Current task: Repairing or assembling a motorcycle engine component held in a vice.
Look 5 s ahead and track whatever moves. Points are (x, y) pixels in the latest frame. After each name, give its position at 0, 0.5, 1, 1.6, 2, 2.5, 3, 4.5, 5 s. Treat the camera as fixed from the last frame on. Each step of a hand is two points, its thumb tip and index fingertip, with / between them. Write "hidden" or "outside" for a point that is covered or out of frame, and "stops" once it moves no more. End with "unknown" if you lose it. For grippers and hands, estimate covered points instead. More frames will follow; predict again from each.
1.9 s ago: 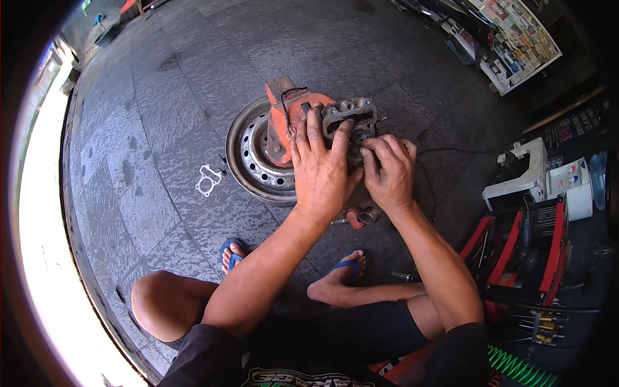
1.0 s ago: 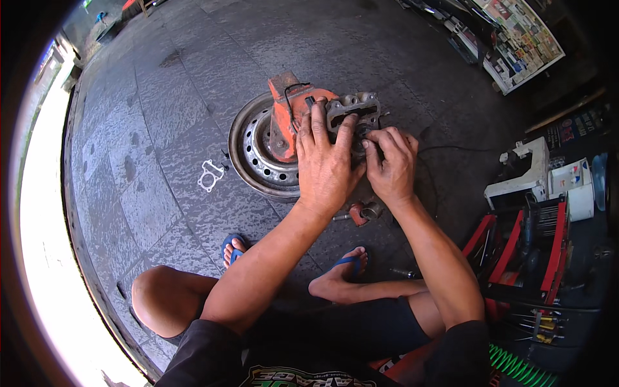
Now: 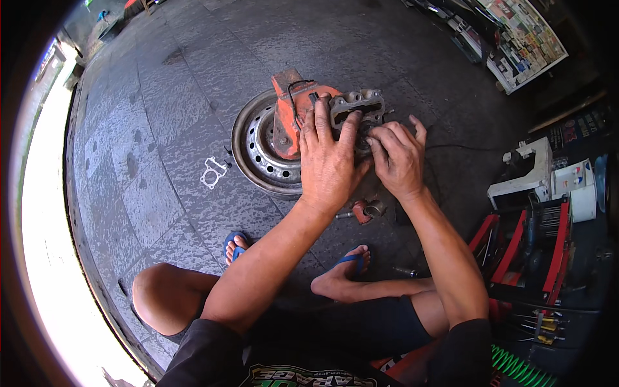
small thin metal scraper: (367, 135) (366, 139) (363, 139) (380, 138) (375, 144) (373, 143) (373, 143) (375, 142) hidden
left hand: (364, 156)/(357, 107) (361, 156)/(356, 107) (359, 156)/(353, 108) (363, 158)/(356, 107) (367, 155)/(359, 108) (367, 151)/(359, 109) (368, 150)/(359, 109) (368, 151)/(358, 109) (372, 136)/(366, 102)
right hand: (372, 136)/(371, 130) (372, 136)/(371, 131) (370, 138)/(368, 131) (382, 141)/(382, 135) (379, 146)/(382, 142) (378, 146)/(379, 142) (376, 147)/(378, 143) (379, 143)/(381, 141) (421, 128)/(422, 124)

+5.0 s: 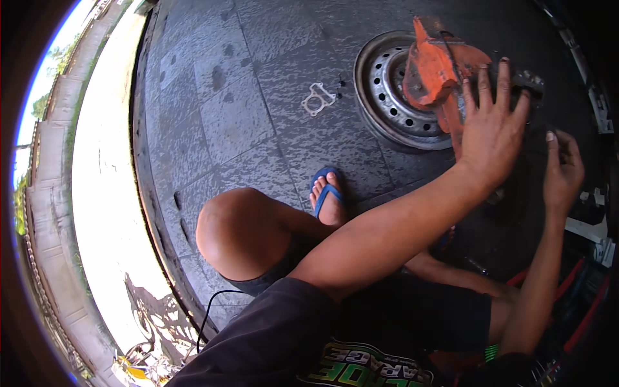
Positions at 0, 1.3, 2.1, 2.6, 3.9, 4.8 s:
left hand: (515, 121)/(521, 86) (509, 131)/(512, 86) (506, 132)/(511, 86) (504, 132)/(511, 84) stops
right hand: (551, 134)/(552, 131) (521, 134)/(524, 130) (522, 134)/(525, 130) (521, 134)/(523, 131) (516, 130)/(519, 125) (519, 134)/(521, 131)

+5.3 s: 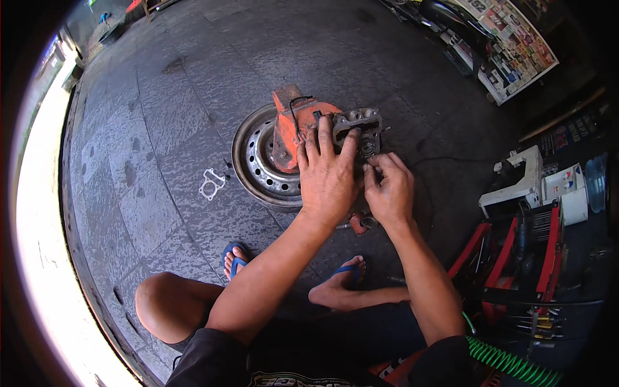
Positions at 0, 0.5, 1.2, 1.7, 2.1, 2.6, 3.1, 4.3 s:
left hand: (358, 166)/(353, 123) (353, 165)/(357, 120) (355, 165)/(367, 127) stops

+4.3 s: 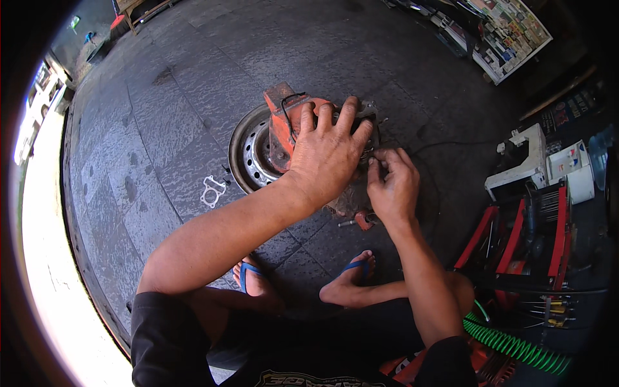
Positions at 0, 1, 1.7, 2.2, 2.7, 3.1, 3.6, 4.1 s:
small thin metal scraper: (370, 156) (356, 157) (358, 155) (356, 154) (359, 153) (353, 158) (355, 157) (358, 156)
right hand: (376, 159)/(375, 151) (361, 159)/(361, 153) (363, 157)/(363, 152) (360, 158)/(362, 150) (363, 154)/(364, 149) (359, 157)/(359, 153) stops

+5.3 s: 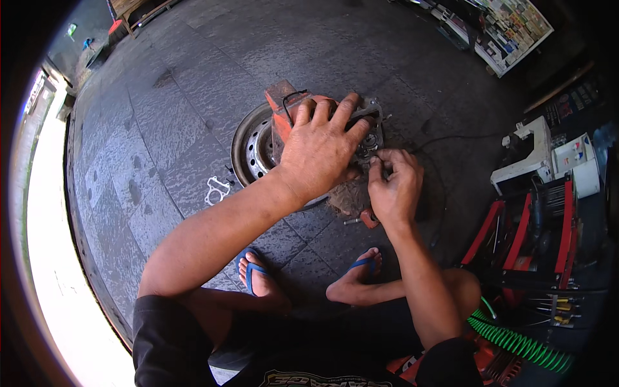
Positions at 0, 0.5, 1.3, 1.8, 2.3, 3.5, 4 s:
right hand: (371, 160)/(374, 154) (370, 158)/(370, 153) (372, 157)/(372, 152) (375, 157)/(376, 152) (377, 155)/(378, 152) (378, 153)/(380, 147) (390, 158)/(402, 132)

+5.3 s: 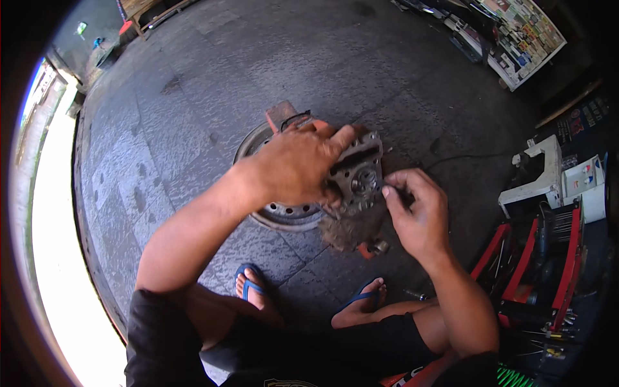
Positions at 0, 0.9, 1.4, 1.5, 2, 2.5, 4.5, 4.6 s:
small thin metal scraper: (382, 185) (380, 198) (368, 205) (365, 204) (368, 197) (364, 193) (362, 191) (363, 196)
left hand: (330, 193)/(355, 127) (336, 200)/(343, 132) (338, 210)/(345, 134) (338, 211)/(346, 135) (338, 208)/(346, 134) (333, 204)/(339, 137) stops
right hand: (391, 188)/(391, 179) (386, 201)/(387, 194) (373, 209)/(375, 201) (372, 205)/(372, 198) (373, 203)/(375, 195) (370, 199)/(373, 193) stops

